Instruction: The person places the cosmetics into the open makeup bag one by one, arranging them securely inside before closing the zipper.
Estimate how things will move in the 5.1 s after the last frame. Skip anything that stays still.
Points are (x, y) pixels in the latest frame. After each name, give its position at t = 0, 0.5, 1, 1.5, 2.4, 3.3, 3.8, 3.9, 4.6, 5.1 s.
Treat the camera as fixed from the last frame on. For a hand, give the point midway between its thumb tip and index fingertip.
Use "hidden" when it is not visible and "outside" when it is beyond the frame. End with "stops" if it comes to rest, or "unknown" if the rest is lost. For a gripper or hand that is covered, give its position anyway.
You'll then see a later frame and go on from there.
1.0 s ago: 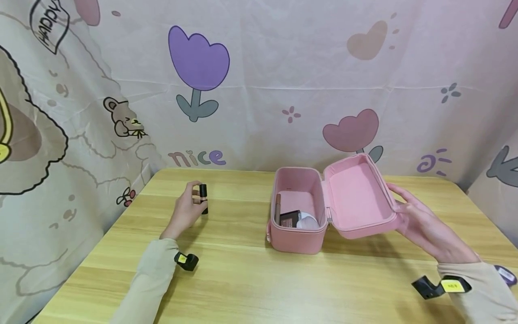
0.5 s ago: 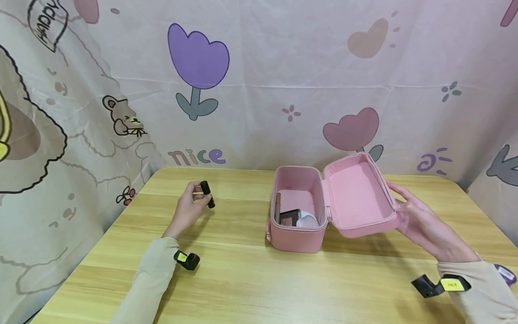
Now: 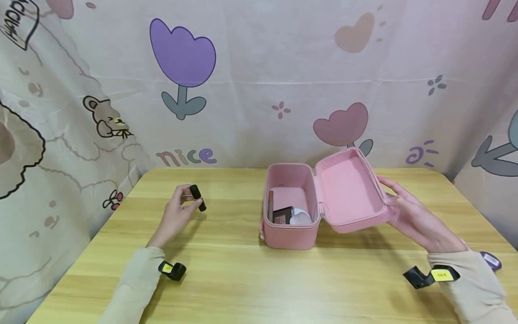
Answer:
black lipstick tube: (197, 197) (204, 195) (212, 191) (221, 186) (242, 190) (275, 196) (281, 203) (282, 204) (280, 209) (270, 214)
left hand: (190, 196) (198, 194) (207, 189) (216, 185) (242, 185) (272, 193) (277, 200) (278, 201) (276, 208) (272, 197)

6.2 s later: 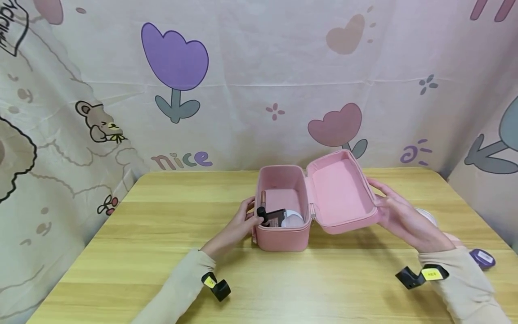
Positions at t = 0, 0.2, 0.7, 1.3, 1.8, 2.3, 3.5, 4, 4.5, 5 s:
pink makeup bag: (297, 208) (293, 209) (287, 209) stops
left hand: (254, 208) (250, 209) (243, 211) stops
right hand: (369, 191) (364, 193) (357, 195) (364, 189) (394, 176) (415, 186) (416, 214) (417, 216) (420, 206) (414, 211)

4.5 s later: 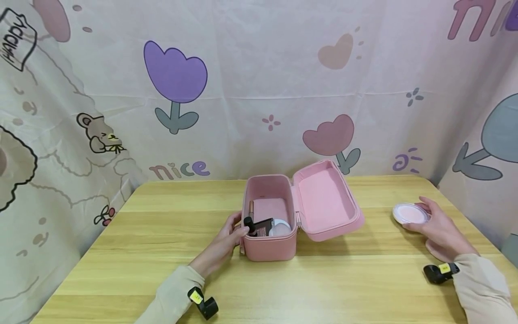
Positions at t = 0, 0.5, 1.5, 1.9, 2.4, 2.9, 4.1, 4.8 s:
round clear compact with pink powder: (410, 214) (408, 216) (401, 212) (397, 210) (389, 205) (375, 201) (368, 202) (370, 202)
right hand: (411, 211) (407, 216) (401, 210) (400, 207) (389, 202) (377, 197) (374, 199) (379, 200)

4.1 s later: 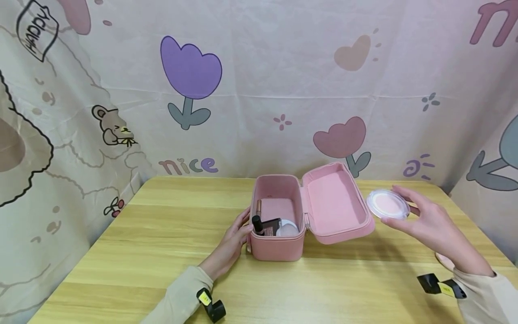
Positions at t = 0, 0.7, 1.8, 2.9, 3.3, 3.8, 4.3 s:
round clear compact with pink powder: (388, 205) (394, 208) (380, 205) (341, 189) (330, 182) (314, 177) (296, 185)
right hand: (386, 203) (391, 205) (378, 203) (338, 188) (323, 184) (308, 179) (293, 184)

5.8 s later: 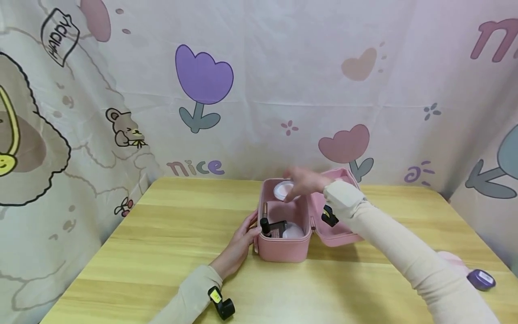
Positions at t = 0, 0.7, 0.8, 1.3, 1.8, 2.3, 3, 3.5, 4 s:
round clear compact with pink powder: (285, 190) (281, 190) (284, 196) (287, 211) stops
right hand: (280, 190) (277, 192) (275, 192) (275, 189) (281, 175) (316, 148) (434, 187) (452, 193) (459, 209)

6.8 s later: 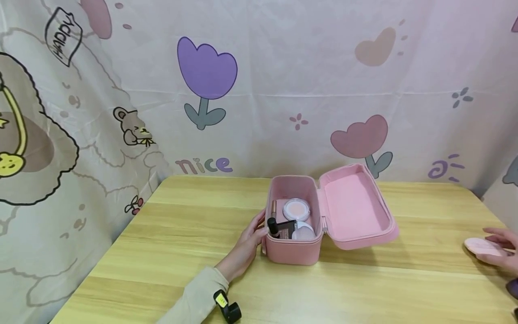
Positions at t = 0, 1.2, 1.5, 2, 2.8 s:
flat pink powder puff: (485, 248) (483, 239) (476, 235) (473, 232) (463, 229)
right hand: (482, 243) (477, 238) (471, 235) (467, 231) (456, 230)

